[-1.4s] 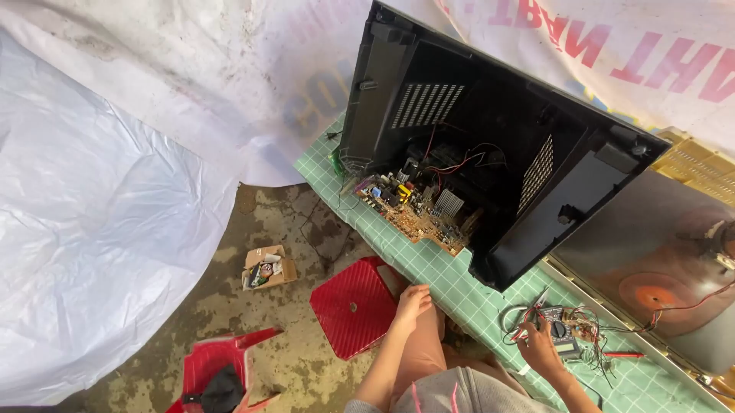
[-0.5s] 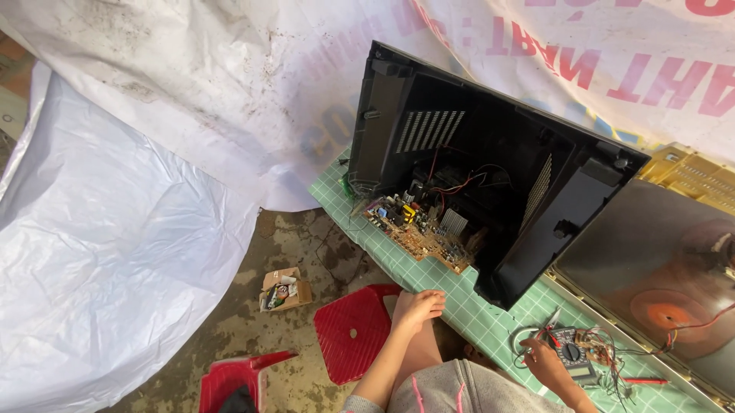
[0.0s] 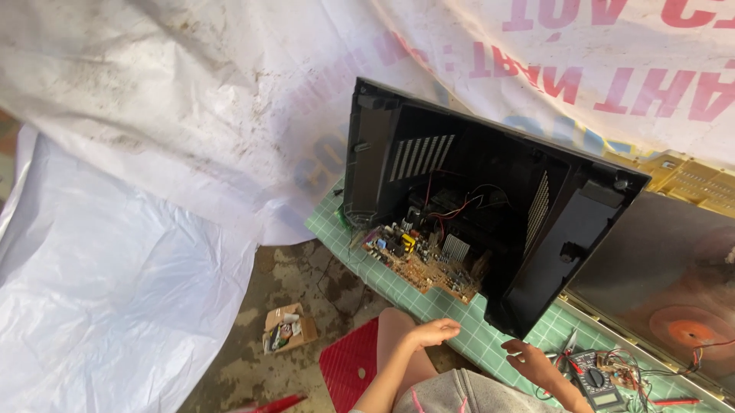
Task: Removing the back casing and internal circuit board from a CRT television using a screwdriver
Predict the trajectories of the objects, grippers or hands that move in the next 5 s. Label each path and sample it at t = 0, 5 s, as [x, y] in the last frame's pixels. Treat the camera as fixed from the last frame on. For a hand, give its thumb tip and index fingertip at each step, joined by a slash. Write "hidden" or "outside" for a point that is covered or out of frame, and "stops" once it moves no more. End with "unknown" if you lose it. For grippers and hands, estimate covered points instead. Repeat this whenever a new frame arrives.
left hand: [459, 331]/[462, 328] [386, 242]/[386, 239]

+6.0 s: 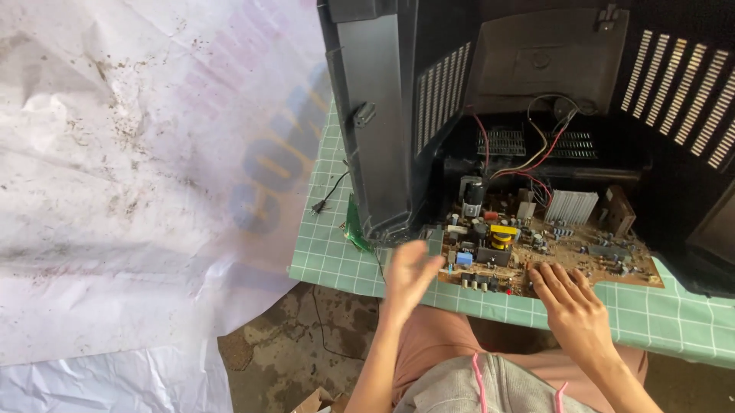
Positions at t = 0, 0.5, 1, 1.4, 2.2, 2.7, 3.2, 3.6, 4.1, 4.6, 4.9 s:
black plastic TV back casing: [537, 120] [537, 112] [535, 129] [536, 147] [538, 136] [555, 126] [536, 114] [512, 119] [520, 119] [520, 129] [530, 160]
brown main circuit board: [546, 250] [546, 246] [538, 271] [539, 293] [596, 278] [583, 246] [592, 233] [556, 222] [577, 214] [577, 267] [577, 311]
left hand: [432, 252]/[420, 240] [370, 168]/[373, 176] [360, 191]/[361, 202] [352, 196]/[352, 204] [337, 165]/[334, 163] [359, 141]/[352, 107] [403, 242]/[401, 213] [365, 268]/[371, 253] [445, 253]/[427, 238] [450, 280]/[428, 262] [407, 304]/[412, 292]
right hand: [560, 293]/[534, 270] [556, 289]/[533, 263] [562, 317]/[530, 286] [565, 347]/[529, 311] [596, 298]/[595, 272] [566, 240]/[582, 238] [581, 218]/[602, 213] [590, 212]/[588, 191] [619, 199]/[611, 181] [606, 285]/[609, 271] [562, 394]/[576, 322]

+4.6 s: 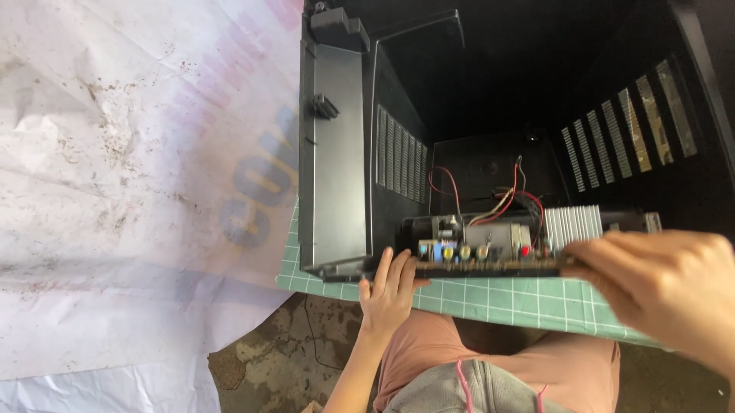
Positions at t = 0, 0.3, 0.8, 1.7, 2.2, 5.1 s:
black plastic TV back casing: [494, 138] [502, 162] [538, 144] [533, 141] [531, 144] [679, 187]
brown main circuit board: [540, 258] [545, 305] [546, 325] [531, 339] [529, 337] [455, 330]
left hand: [431, 280]/[410, 264] [392, 306]/[397, 293] [457, 291]/[445, 289] [439, 277]/[433, 280] [440, 268]/[436, 277] [386, 312]/[382, 287]
right hand: [565, 272]/[568, 260] [531, 377]/[544, 310] [526, 357]/[544, 309] [630, 316]/[651, 265] [651, 317]/[677, 271] outside

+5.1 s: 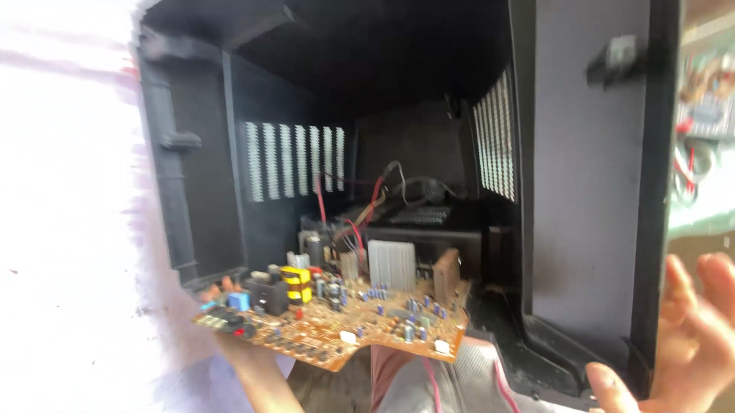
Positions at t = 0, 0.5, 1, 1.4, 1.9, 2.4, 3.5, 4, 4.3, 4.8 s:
black plastic TV back casing: [408, 184] [317, 226] [247, 204] [241, 146] [313, 135] [315, 123] [331, 116] [322, 119] [332, 120] [328, 124]
brown main circuit board: [339, 315] [334, 333] [326, 310] [339, 249] [346, 253] [346, 253] [345, 248] [354, 244] [350, 246] [350, 250]
left hand: [198, 308]/[212, 285] [123, 259]/[127, 247] [108, 193]/[118, 213] [134, 181]/[153, 180] [154, 206]/[167, 197] [390, 175]/[378, 140] [377, 183]/[376, 133] [379, 183]/[374, 126] [387, 179]/[380, 125] [385, 179]/[378, 127]

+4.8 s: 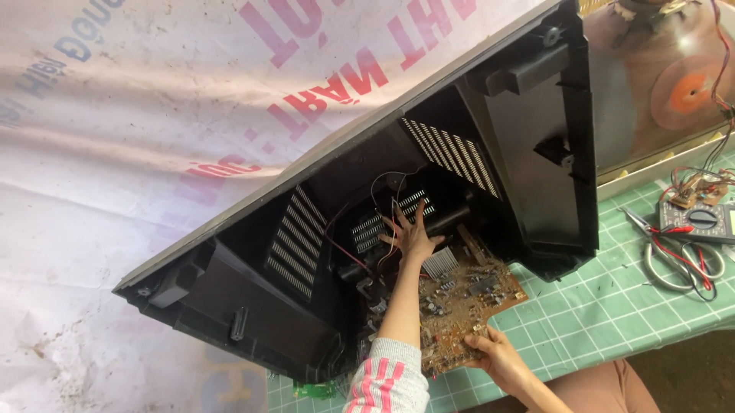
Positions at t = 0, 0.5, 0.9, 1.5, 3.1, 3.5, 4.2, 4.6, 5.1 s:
black plastic TV back casing: [388, 206] [383, 212] [360, 225] [351, 230] [372, 217] [374, 218] [390, 209] stops
left hand: [444, 234]/[421, 198] [340, 265]/[344, 256] [271, 338]/[259, 339] [273, 333]/[276, 332] [276, 319]/[274, 325] [269, 323]/[270, 329] [450, 362]/[469, 352] [456, 343]/[455, 338] [456, 344]/[454, 337]
right hand: [468, 334]/[476, 333] [472, 333]/[478, 328] [473, 329]/[473, 329] [427, 350]/[432, 350] [475, 369]/[473, 358] [543, 212]/[566, 193] [553, 183]/[584, 205] [561, 187]/[582, 209] [563, 185]/[573, 200]

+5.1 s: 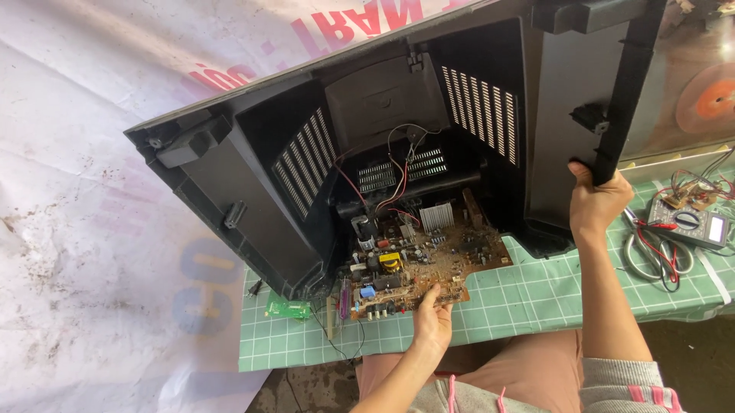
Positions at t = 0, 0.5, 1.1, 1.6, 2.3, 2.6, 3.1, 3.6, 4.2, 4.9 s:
left hand: [438, 288]/[435, 284] [435, 288]/[434, 284] [434, 289]/[433, 284] [464, 288]/[466, 281] [492, 250]/[502, 246] [493, 250]/[506, 248] [493, 254]/[506, 248] [433, 315]/[448, 306] [389, 298]/[389, 301] [393, 305]/[392, 305]

